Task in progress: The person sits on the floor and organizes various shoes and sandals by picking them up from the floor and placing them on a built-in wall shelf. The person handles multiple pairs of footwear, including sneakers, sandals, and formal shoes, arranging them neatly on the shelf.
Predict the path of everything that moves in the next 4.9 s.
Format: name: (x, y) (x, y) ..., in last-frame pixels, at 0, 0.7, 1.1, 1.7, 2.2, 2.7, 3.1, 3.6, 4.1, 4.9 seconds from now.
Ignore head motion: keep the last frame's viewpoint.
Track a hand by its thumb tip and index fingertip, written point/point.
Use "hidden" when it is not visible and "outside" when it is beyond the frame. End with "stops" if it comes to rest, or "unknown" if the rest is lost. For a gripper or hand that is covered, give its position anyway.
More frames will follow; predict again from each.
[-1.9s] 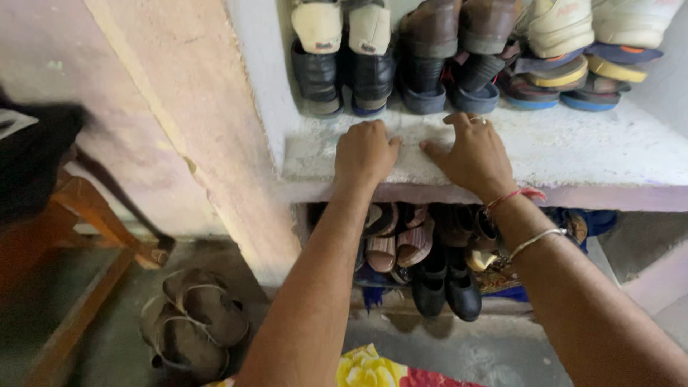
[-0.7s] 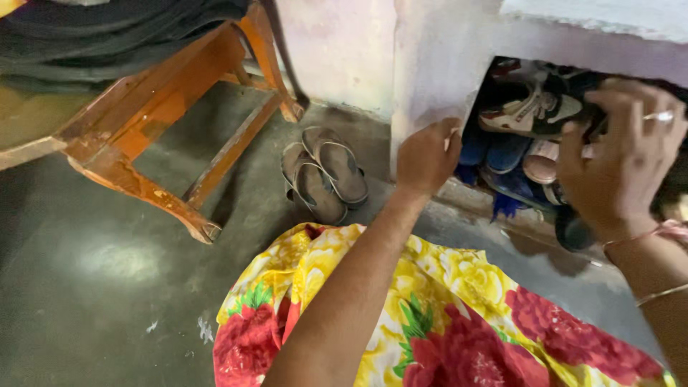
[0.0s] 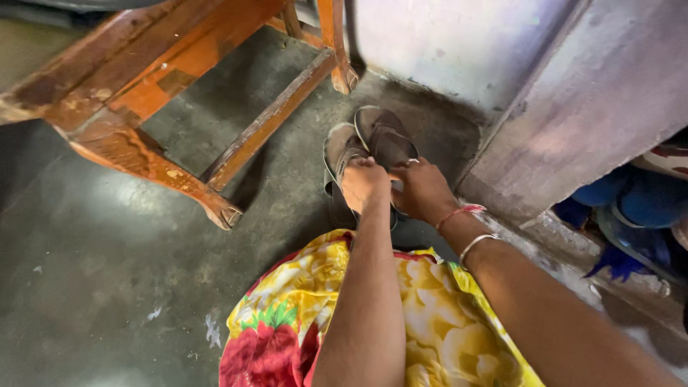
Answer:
brown flip-flop with black strap: (348, 177) (353, 159) (417, 121) hidden hidden hidden hidden hidden outside outside
brown flip-flop with black strap: (396, 159) (393, 140) (462, 81) hidden outside outside hidden hidden outside outside
left hand: (371, 156)/(369, 160) (377, 142)/(375, 152) (507, 117)/(496, 136) unknown
right hand: (391, 192)/(387, 179) (391, 182)/(386, 160) (492, 195)/(495, 148) unknown

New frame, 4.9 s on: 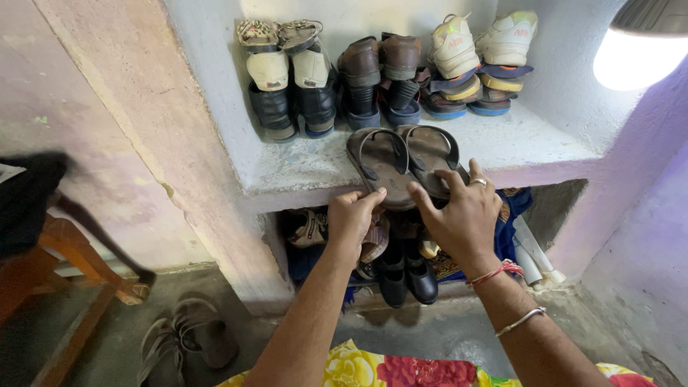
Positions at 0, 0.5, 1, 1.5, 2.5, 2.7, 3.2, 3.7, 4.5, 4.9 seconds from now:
brown flip-flop with black strap: (382, 168) (387, 166) (390, 168) (440, 133) (454, 10) (445, 12) (439, 24) (449, 2) (457, 6) (444, 9)
brown flip-flop with black strap: (433, 160) (434, 159) (430, 147) (467, 105) hidden hidden (513, 3) outside outside (509, 0)
left hand: (383, 191)/(383, 205) (378, 185)/(377, 208) (364, 146)/(357, 152) (363, 130)/(359, 134) (441, 133)/(420, 126) (440, 134)/(421, 132) (436, 135)/(422, 126) (463, 69)/(430, 39) (470, 66)/(461, 22) (460, 61)/(442, 29)
right hand: (410, 191)/(438, 173) (388, 204)/(438, 171) (403, 156)/(419, 153) (462, 109)/(472, 108) outside outside (449, 1)/(465, 4) (468, 13)/(468, 7) (482, 6)/(484, 2) (456, 20)/outside

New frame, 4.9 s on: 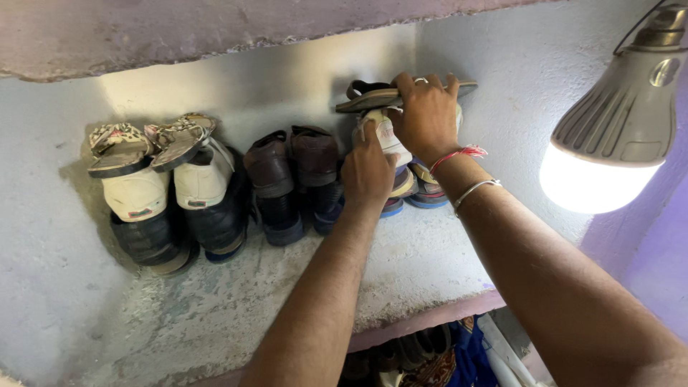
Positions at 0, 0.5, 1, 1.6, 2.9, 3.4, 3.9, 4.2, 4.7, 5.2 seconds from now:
brown flip-flop with black strap: (371, 99) (362, 81) (359, 75) (257, 119) (254, 131) stops
brown flip-flop with black strap: (446, 88) (427, 99) (419, 78) (309, 111) (311, 123) stops
white AIR sneaker: (383, 138) (382, 142) (382, 142) (382, 142) (400, 152) (399, 133) (406, 125) (404, 128) (385, 136) (386, 126)
white AIR sneaker: (430, 134) (430, 134) (430, 134) (430, 134) (431, 132) (438, 129) (446, 128) (444, 127) (442, 125) (441, 121)
left hand: (398, 155)/(372, 121) (349, 96)/(329, 74) (347, 72)/(344, 62) (249, 132)/(250, 119) (392, 134)/(378, 116) (394, 139)/(372, 97) (417, 150)/(383, 106) (419, 158)/(379, 111) (411, 159)/(355, 132) (407, 140)/(365, 110)
right hand: (388, 110)/(396, 87) (453, 99)/(449, 87) (447, 87)/(441, 83) (319, 129)/(301, 112) (423, 153)/(455, 100) (428, 160)/(464, 113) (432, 154)/(469, 127) stops

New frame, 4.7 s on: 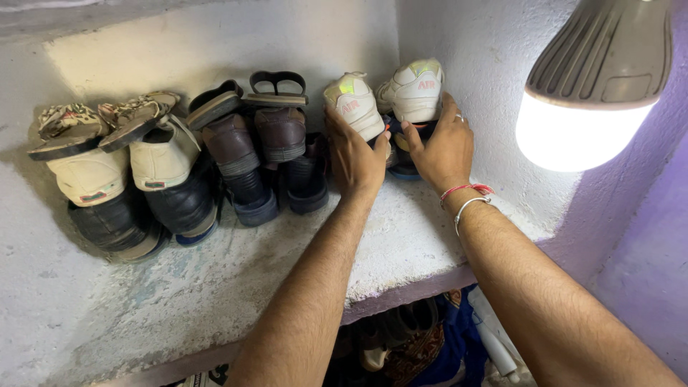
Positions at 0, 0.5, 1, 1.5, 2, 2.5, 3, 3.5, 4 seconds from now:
white AIR sneaker: (354, 105) (354, 94) (328, 101) (276, 166) (268, 248) (283, 225) (252, 230) (420, 204) (396, 89)
white AIR sneaker: (415, 90) (414, 86) (396, 97) (353, 161) (352, 280) (318, 285) (322, 280) (355, 199) (356, 115)
left hand: (386, 130)/(324, 102) (380, 108)/(332, 78) (367, 131)/(311, 74) (324, 210)/(252, 141) (278, 272)/(204, 208) (275, 252)/(252, 198) (313, 303)/(213, 214) (276, 239)/(234, 196) (371, 179)/(328, 132)
right hand: (405, 126)/(449, 93) (404, 125)/(450, 91) (401, 91)/(403, 71) (358, 146)/(348, 125) (337, 219)/(341, 194) (307, 282)/(310, 250) (298, 231)/(281, 203) (344, 137)/(384, 122) (367, 55)/(389, 48)

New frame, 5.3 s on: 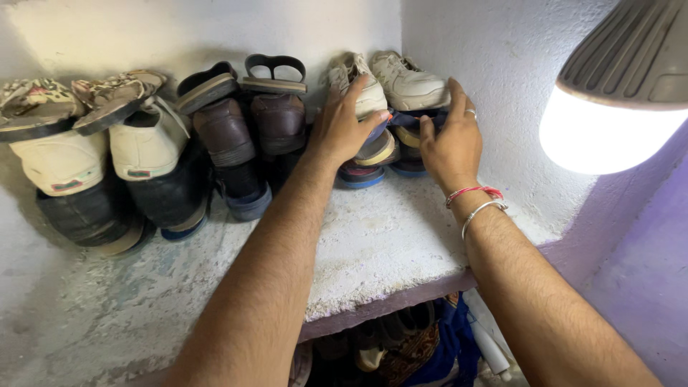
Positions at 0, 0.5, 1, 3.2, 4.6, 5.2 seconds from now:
left hand: (385, 116)/(364, 76) (372, 105)/(381, 80) (380, 119)/(367, 65) outside outside outside
right hand: (424, 119)/(454, 79) (427, 118)/(460, 82) (435, 115)/(465, 88) outside outside outside

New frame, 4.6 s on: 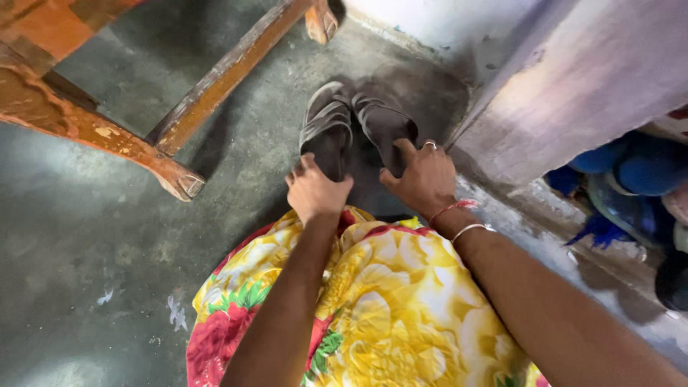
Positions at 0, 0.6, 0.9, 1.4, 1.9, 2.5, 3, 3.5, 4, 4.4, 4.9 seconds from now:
dark multi-strap sandal: (326, 131) (449, 119) hidden hidden hidden hidden hidden hidden hidden hidden hidden
dark multi-strap sandal: (386, 129) (669, 181) hidden hidden hidden hidden hidden hidden hidden hidden hidden
left hand: (349, 176)/(310, 158) (428, 136)/(368, 106) unknown
right hand: (384, 174)/(402, 142) (601, 219)/(639, 173) unknown

